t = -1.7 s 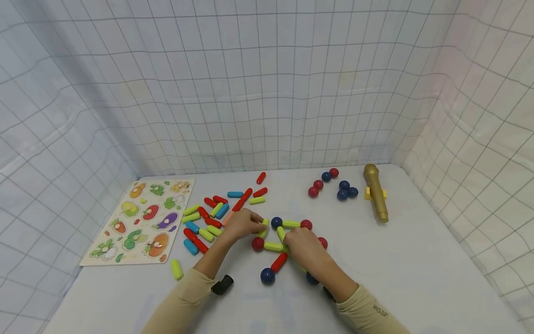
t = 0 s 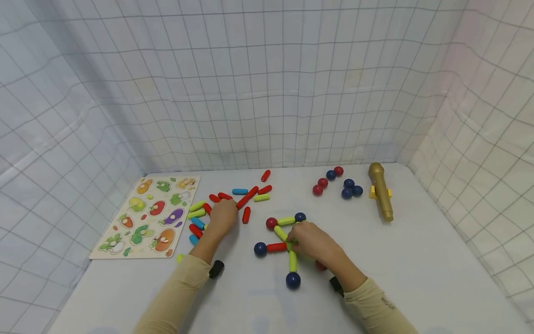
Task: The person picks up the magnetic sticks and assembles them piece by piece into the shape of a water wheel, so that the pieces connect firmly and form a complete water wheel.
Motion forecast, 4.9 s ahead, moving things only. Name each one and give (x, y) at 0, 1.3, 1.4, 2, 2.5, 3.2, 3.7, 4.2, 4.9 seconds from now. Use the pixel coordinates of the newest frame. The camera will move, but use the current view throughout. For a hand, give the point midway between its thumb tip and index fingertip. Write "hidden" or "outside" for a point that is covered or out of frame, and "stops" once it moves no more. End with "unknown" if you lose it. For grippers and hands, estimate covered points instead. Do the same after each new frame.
lime green magnetic stick: (286, 221) (293, 219) (293, 220) (293, 219) (298, 220) hidden hidden hidden hidden
pink magnetic stick: hidden (268, 226) (269, 226) (271, 229) (274, 225) (284, 221) stops
lime green magnetic stick: (180, 260) (180, 260) (180, 260) (180, 260) (180, 260) (238, 241) (260, 244) (264, 246) (266, 237)
left hand: (228, 214) (261, 226) (261, 227) (255, 228) (182, 253) (233, 235) (253, 235) (259, 239) (252, 230)

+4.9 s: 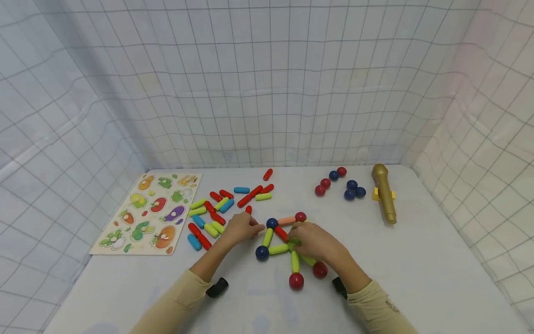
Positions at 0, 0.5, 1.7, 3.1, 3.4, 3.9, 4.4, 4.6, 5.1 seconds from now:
lime green magnetic stick: (268, 238) (268, 235) (285, 221) (286, 221) (291, 219) (296, 218) (304, 218) stops
red magnetic stick: (248, 211) (248, 211) (265, 245) (267, 240) (270, 234) (272, 229) (283, 221) stops
lime green magnetic stick: (218, 226) (218, 226) (218, 226) (221, 229) (223, 228) (250, 233) (264, 241) (267, 241) (269, 242)
left hand: (253, 229) (232, 215) (258, 243) (218, 229) (219, 228) (242, 228) (257, 236) (259, 237) (261, 240)

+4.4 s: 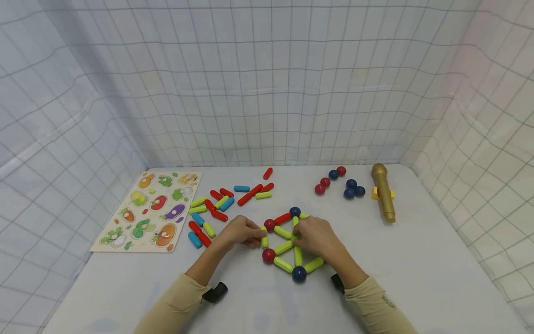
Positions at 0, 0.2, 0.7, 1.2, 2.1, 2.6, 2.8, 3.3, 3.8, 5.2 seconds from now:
magnetic stick-and-ball wheel assembly: (297, 240) (297, 241) (297, 241) (292, 240) (286, 236) stops
lime green magnetic stick: (314, 265) (313, 265) (314, 266) (310, 264) (309, 253) stops
lime green magnetic stick: (304, 216) (304, 216) (305, 215) (302, 219) (290, 213) (290, 213) (290, 212) (290, 212) (288, 214) (283, 215)
red magnetic stick: (283, 219) (284, 219) (283, 219) (277, 220) (266, 220) (267, 221) (267, 221) (269, 217) (264, 224) (264, 225)
lime green magnetic stick: (264, 238) (267, 239) (269, 240) (264, 242) (259, 244) (260, 243) (260, 244) (259, 244) (260, 249) (262, 250)
red magnetic stick: (219, 215) (219, 215) (219, 215) (219, 215) (223, 217) (270, 215) (285, 221) (288, 226) (287, 227) (288, 231)
dark blue magnetic ball: (349, 193) (349, 193) (349, 193) (349, 193) (349, 193) (349, 193) (349, 193) (349, 193) (349, 193) (289, 219)
left hand: (257, 234) (259, 235) (261, 238) (256, 240) (214, 215) (261, 215) (275, 221) (262, 221) (248, 231) (249, 235)
right hand: (285, 241) (285, 241) (284, 241) (295, 247) (307, 243) (307, 242) (306, 242) (306, 242) (310, 220) (277, 220)

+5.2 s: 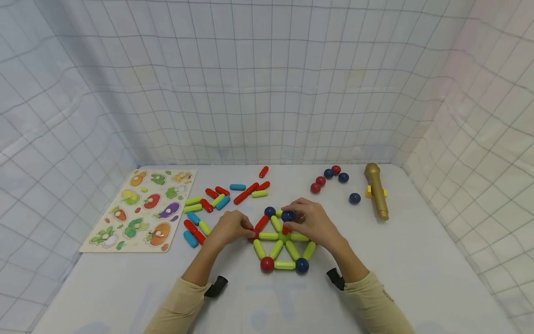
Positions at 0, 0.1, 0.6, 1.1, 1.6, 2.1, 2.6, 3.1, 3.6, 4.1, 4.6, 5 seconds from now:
lime green magnetic stick: (204, 228) (204, 228) (208, 228) (211, 228) (249, 208) (281, 204) stops
lime green magnetic stick: (259, 194) (259, 194) (259, 194) (259, 194) (259, 194) (259, 194) (259, 194) (265, 194) (268, 196) (271, 207) stops
dark blue magnetic ball: (355, 199) (355, 199) (355, 199) (355, 199) (355, 199) (355, 199) (355, 199) (355, 199) (355, 199) (355, 199) (355, 199) (334, 193)
left hand: (246, 234) (246, 234) (227, 229) (207, 229) (240, 204) (269, 196) (232, 186) (255, 192) (259, 196) (262, 208) (250, 234) (250, 239)
right hand: (275, 218) (275, 218) (275, 219) (276, 219) (277, 220) (279, 223) (280, 223) (279, 223) (279, 223) (279, 223) (279, 223) (317, 194)

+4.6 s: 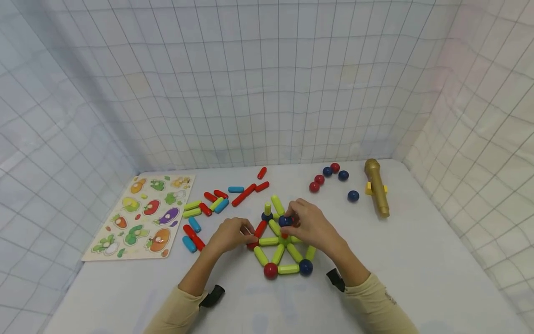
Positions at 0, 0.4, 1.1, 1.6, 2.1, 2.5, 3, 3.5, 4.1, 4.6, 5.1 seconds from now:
lime green magnetic stick: (260, 256) (261, 255) (261, 256) (261, 256) (261, 256) (260, 255) (254, 252) (253, 248) stops
dark blue magnetic ball: (353, 196) (335, 192) (293, 183) (270, 190) (268, 198) (267, 199) (267, 198) (268, 195) stops
lime green magnetic stick: (192, 212) (192, 212) (192, 212) (192, 212) (192, 212) (192, 212) (192, 212) (192, 212) (197, 210) (249, 206) (271, 207)
left hand: (248, 236) (248, 241) (248, 242) (248, 242) (248, 242) (248, 242) (245, 236) (233, 222) (188, 210) (238, 204) (260, 205)
right hand: (275, 225) (314, 194) (284, 186) (259, 191) (256, 200) (255, 200) (271, 225) (271, 226) (271, 226) (271, 223) (272, 222)

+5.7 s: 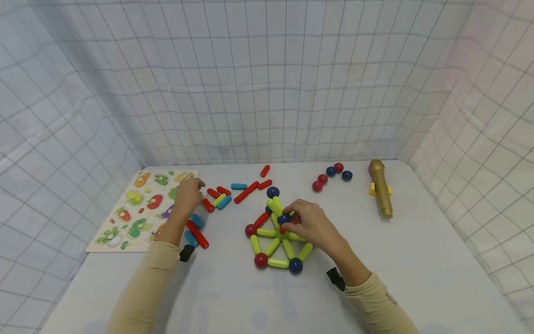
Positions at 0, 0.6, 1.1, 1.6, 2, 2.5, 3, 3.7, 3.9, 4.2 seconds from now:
lime green magnetic stick: (197, 197) (198, 194) (243, 216) (254, 220) stops
red magnetic ball: (317, 186) (317, 186) (317, 186) (317, 186) (317, 186) (317, 187) (316, 187) (276, 180) (261, 193) (257, 199)
left hand: (198, 190) (192, 194) (236, 217) (247, 221) (243, 227) stops
right hand: (274, 221) (274, 221) (274, 221) (274, 221) (275, 222) (303, 185) (308, 185) (271, 184) (255, 195) (248, 201)

